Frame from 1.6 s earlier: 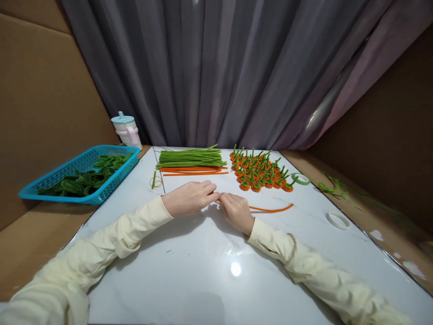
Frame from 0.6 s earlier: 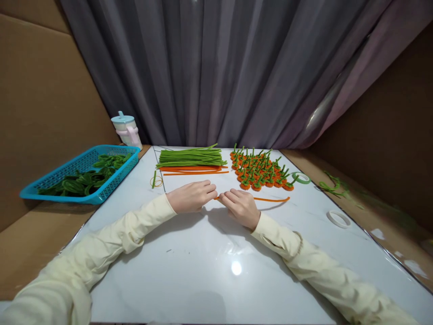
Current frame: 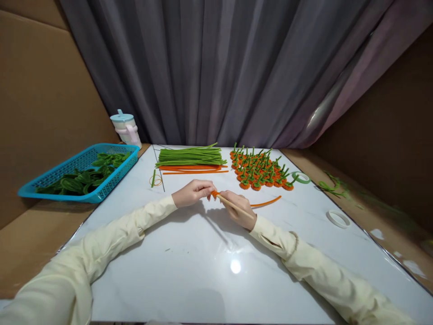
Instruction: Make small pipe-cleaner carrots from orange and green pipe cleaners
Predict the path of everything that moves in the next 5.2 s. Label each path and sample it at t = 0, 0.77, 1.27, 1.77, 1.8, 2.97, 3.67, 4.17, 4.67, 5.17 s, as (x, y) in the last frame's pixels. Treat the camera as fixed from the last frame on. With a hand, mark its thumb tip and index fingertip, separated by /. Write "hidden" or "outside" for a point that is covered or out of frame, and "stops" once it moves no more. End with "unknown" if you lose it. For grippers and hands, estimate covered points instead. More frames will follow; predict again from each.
orange pipe cleaner: (254, 207) (267, 221) (273, 217) (275, 187) (271, 185) (262, 200) (223, 218) (235, 219) (242, 222) (232, 218)
thin wooden stick: (232, 205) (228, 186) (229, 190) hidden hidden (244, 230) (241, 225) (233, 196) (221, 194) (215, 208)
left hand: (217, 188)/(214, 198) (214, 192)/(218, 189) (207, 199)/(219, 190) (211, 208)/(217, 206) (211, 209)/(217, 207) (219, 221)/(226, 218) (213, 214)/(228, 209) (207, 200)/(222, 194) (204, 197)/(212, 196) (200, 202)/(202, 209)
right hand: (224, 200)/(216, 200) (221, 191)/(219, 201) (225, 202)/(220, 201) (226, 205)/(226, 207) (226, 205)/(226, 208) (228, 221)/(233, 230) (227, 218)/(231, 227) (221, 202)/(216, 211) (214, 205)/(210, 216) (221, 212)/(225, 224)

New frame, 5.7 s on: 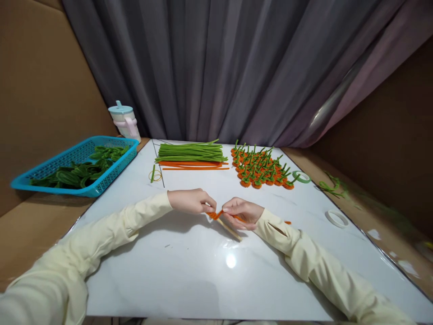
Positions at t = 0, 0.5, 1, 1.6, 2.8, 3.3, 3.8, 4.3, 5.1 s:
orange pipe cleaner: (235, 216) (232, 207) (234, 207) (233, 208) (220, 209) (217, 193) (229, 205) (218, 204) (216, 203)
thin wooden stick: (224, 226) (229, 196) (228, 188) (222, 190) (225, 219) (226, 193) (218, 194) (216, 204) (225, 207)
left hand: (213, 211)/(210, 219) (213, 193)/(209, 199) (218, 185)/(209, 194) (214, 193)/(209, 196) (216, 209)/(202, 213) (217, 191)/(206, 197) (216, 192)/(205, 200) (218, 201)/(203, 204) (211, 200)/(202, 204)
right hand: (224, 209)/(232, 220) (222, 197)/(224, 206) (221, 193)/(220, 203) (219, 196)/(221, 207) (225, 208)/(230, 216) (221, 198)/(224, 208) (217, 198)/(217, 208) (225, 206)/(223, 215) (225, 203)/(232, 209)

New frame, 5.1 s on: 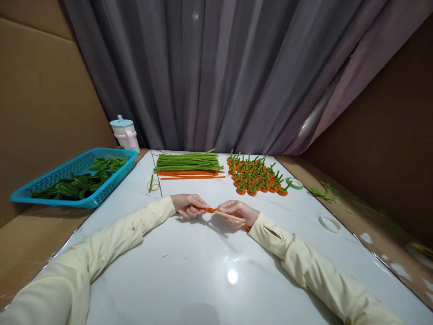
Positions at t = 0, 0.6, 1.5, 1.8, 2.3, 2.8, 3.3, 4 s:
orange pipe cleaner: (213, 210) (215, 195) (215, 208) (213, 212) (214, 197) (214, 190) (214, 195) (212, 197)
thin wooden stick: (222, 214) (222, 193) (213, 207) (215, 215) (221, 197) (218, 188) (219, 194) (216, 198)
left hand: (208, 207)/(199, 211) (213, 193)/(207, 202) (210, 202)/(201, 209) (209, 209)/(199, 214) (211, 197)/(203, 202) (210, 188)/(200, 196) (214, 193)/(204, 201) (213, 194)/(201, 201)
right hand: (222, 210)/(228, 215) (218, 197)/(218, 206) (218, 211)/(219, 221) (222, 211)/(224, 220) (221, 200)/(223, 208) (219, 196)/(213, 193) (218, 195)/(216, 205) (217, 202)/(218, 209)

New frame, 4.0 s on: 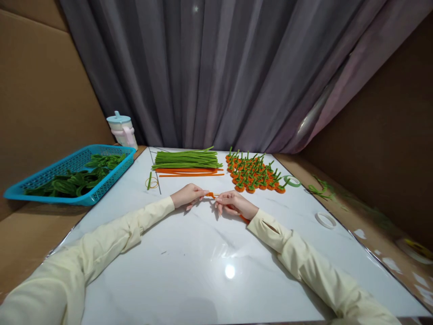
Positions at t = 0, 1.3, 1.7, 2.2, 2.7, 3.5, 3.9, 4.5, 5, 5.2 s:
orange pipe cleaner: (211, 195) (212, 194) (216, 194) (215, 194) (214, 195) (216, 196) (212, 198) (210, 207) stops
thin wooden stick: (215, 196) (217, 194) (220, 194) (219, 193) (220, 193) (219, 195) (214, 199) (213, 209) (213, 210) (216, 212)
left hand: (212, 191)/(199, 199) (209, 192)/(199, 201) (212, 195)/(207, 203) (209, 196)/(209, 201) (209, 200)/(214, 191) (204, 203)/(214, 196) (209, 195)/(213, 198) (209, 202)/(212, 205) stops
right hand: (216, 199)/(217, 207) (216, 200)/(219, 209) (215, 201)/(213, 210) (214, 200)/(211, 208) (215, 201)/(211, 208) (217, 200)/(214, 208) (217, 202)/(214, 211) (221, 208)/(222, 216) (220, 209)/(221, 216) (220, 205)/(223, 212)

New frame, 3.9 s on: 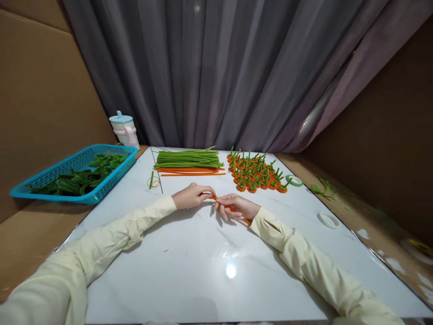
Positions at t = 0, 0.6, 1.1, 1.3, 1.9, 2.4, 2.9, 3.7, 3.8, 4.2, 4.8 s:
orange pipe cleaner: (214, 198) (212, 206) (212, 207) (213, 207) (219, 198) (222, 194) (216, 194) (210, 204) (209, 204) (210, 202) (213, 202)
thin wooden stick: (216, 199) (215, 208) (215, 209) (217, 211) (225, 201) (226, 194) (219, 191) (214, 208) (214, 207) (215, 204) (219, 203)
left hand: (211, 194)/(215, 197) (211, 202)/(213, 204) (211, 202)/(215, 205) (210, 202)/(214, 206) (215, 193)/(222, 191) (215, 197)/(221, 189) (207, 195)/(215, 192) (208, 198)/(210, 202) (207, 197)/(209, 203) (208, 197)/(207, 204) (210, 199)/(198, 203)
right hand: (218, 201)/(216, 210) (222, 208)/(223, 215) (222, 208)/(222, 216) (222, 205)/(224, 212) (223, 201)/(226, 208) (221, 198)/(226, 208) (219, 197)/(216, 203) (220, 202)/(219, 207) (219, 203)/(218, 208) (220, 198)/(221, 204) (223, 201)/(225, 205)

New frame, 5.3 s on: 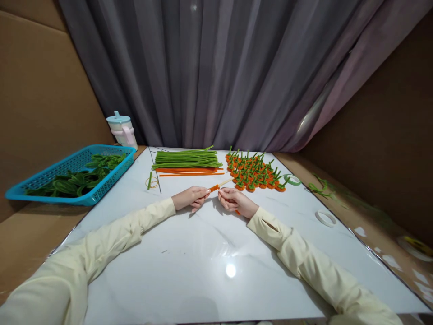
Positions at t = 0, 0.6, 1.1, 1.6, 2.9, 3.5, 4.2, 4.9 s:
orange pipe cleaner: (214, 188) (215, 190) (213, 189) (214, 196) (215, 190) (213, 196) (213, 209) (214, 197)
thin wooden stick: (218, 186) (219, 189) (217, 188) (215, 196) (218, 189) (215, 197) (215, 210) (218, 198)
left hand: (214, 191)/(205, 198) (208, 194)/(207, 197) (207, 193)/(205, 197) (207, 198)/(204, 201) (210, 191)/(205, 197) (208, 195)/(203, 200) (208, 205)/(198, 211) (209, 194)/(203, 204)
right hand: (219, 191)/(221, 199) (219, 193)/(216, 199) (216, 194)/(212, 200) (219, 197)/(219, 206) (218, 195)/(219, 204) (217, 202)/(217, 210) (225, 208)/(231, 214) (222, 200)/(227, 209)

